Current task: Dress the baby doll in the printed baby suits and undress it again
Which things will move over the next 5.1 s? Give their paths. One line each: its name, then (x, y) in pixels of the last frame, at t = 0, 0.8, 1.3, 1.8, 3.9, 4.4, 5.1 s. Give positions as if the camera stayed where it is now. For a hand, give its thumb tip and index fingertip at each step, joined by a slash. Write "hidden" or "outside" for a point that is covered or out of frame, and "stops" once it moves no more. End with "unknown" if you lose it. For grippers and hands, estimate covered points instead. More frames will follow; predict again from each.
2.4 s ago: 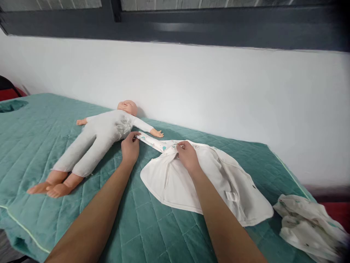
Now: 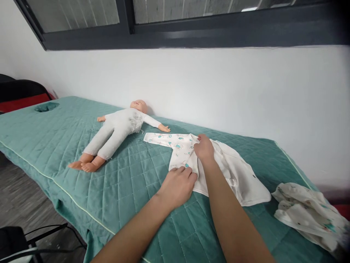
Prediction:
white printed baby shirt: (211, 168) (204, 167) (198, 166) (197, 165) (188, 163) stops
left hand: (191, 179)/(191, 181) (157, 156)/(155, 154) (177, 171)/(182, 163) (179, 174)/(180, 164) (216, 163)/(218, 157) (218, 165)/(218, 166) (218, 157)/(219, 150)
right hand: (198, 146)/(197, 136) (191, 133)/(190, 131) (184, 146)/(183, 141) (237, 152)/(236, 152) (264, 160)/(270, 163) (270, 162)/(271, 160) (275, 163)/(275, 154)

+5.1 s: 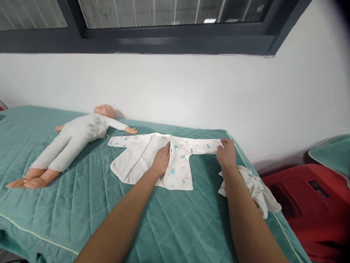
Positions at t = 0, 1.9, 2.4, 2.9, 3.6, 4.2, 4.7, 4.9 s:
baby doll with white cloth body: (80, 131) (80, 131) (84, 127) (79, 122) (165, 148) (164, 151) stops
white printed baby shirt: (161, 159) (176, 160) (176, 160) (176, 160) (176, 160) (166, 161) (150, 167) (148, 164)
left hand: (173, 149)/(176, 142) (148, 169)/(153, 161) (63, 127)/(68, 130) (58, 119)/(73, 129) unknown
right hand: (220, 147)/(221, 139) (124, 148)/(124, 148) (102, 114)/(112, 112) (87, 101)/(104, 96) (164, 121)/(174, 117) (145, 135)/(143, 127) (140, 136)/(145, 131) (136, 135)/(145, 132)

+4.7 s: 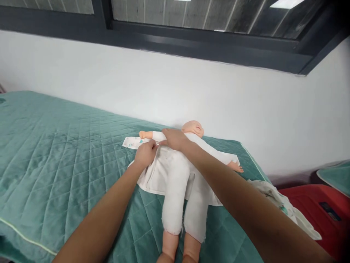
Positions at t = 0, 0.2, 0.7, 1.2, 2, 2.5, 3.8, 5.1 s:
baby doll with white cloth body: (185, 161) (188, 162) (194, 166) (198, 159) (196, 158) (191, 152) (184, 156) (186, 163)
white printed baby shirt: (159, 172) (157, 169) (158, 168) (156, 172) (157, 167) (159, 171) (164, 156) (163, 155)
left hand: (157, 145)/(156, 148) (150, 142)/(150, 145) (145, 139)/(145, 142) (160, 145)/(160, 147) (157, 141)/(157, 141) (165, 134)/(167, 136) (142, 153)/(145, 147) (166, 183)/(166, 191)
right hand: (159, 141)/(163, 136) (158, 140)/(164, 137) (163, 145)/(169, 141) (162, 143)/(165, 140) (215, 150)/(215, 156) (207, 148)/(208, 155) (196, 151)/(196, 156) (195, 151)/(196, 156)

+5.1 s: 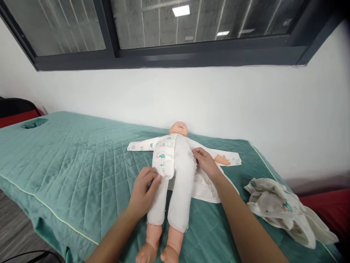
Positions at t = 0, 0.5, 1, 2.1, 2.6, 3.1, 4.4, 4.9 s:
baby doll with white cloth body: (176, 157) (178, 158) (174, 148) (170, 151) (171, 149) (170, 151) (172, 147) (172, 153)
white printed baby shirt: (167, 156) (195, 177) (200, 174) (202, 171) (203, 168) (199, 170) (203, 163) (194, 148)
left hand: (160, 176)/(161, 183) (206, 144)/(204, 147) (215, 150)/(218, 148) (210, 157)/(211, 153) (209, 159)/(206, 157) (205, 157)/(203, 157) (211, 159)/(206, 158) unknown
right hand: (193, 150)/(194, 155) (192, 152)/(190, 152) (193, 153)/(189, 150) (231, 147)/(238, 154) (240, 139)/(243, 149) (209, 143)/(214, 150) (240, 136)/(240, 144) (214, 137)/(213, 141)

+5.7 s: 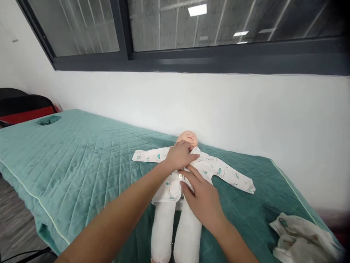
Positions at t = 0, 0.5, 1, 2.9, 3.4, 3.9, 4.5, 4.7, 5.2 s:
baby doll with white cloth body: (182, 174) (182, 174) (182, 174) (190, 173) (192, 173) (194, 175) (190, 172) stops
white printed baby shirt: (185, 172) (183, 171) (179, 174) (193, 169) (194, 168) (195, 170) (193, 165) (192, 165) (193, 174)
left hand: (198, 152)/(191, 153) (178, 146)/(177, 144) (158, 178)/(160, 173) (178, 154)/(185, 156) (179, 158)/(181, 154) (180, 159)/(180, 155) (188, 191)/(190, 175) (182, 185)/(185, 178) (143, 162)/(138, 161)
right hand: (185, 182)/(177, 172) (184, 179)/(183, 163) (197, 197)/(202, 177) unknown

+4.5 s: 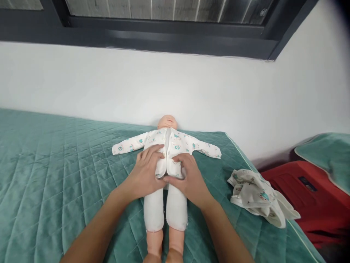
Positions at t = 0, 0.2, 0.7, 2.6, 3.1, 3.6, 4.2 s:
white printed baby shirt: (166, 149) (166, 149) (168, 157) stops
white printed baby pants: (258, 196) (258, 196) (258, 196) (166, 192) (160, 233) (114, 216) (148, 261)
left hand: (165, 175)/(164, 159) (157, 170)/(160, 163) (111, 158)/(105, 159) (156, 258)/(161, 221) unknown
right hand: (170, 175)/(175, 162) (174, 175)/(173, 163) (240, 171)/(250, 168) (161, 245)/(157, 215) unknown

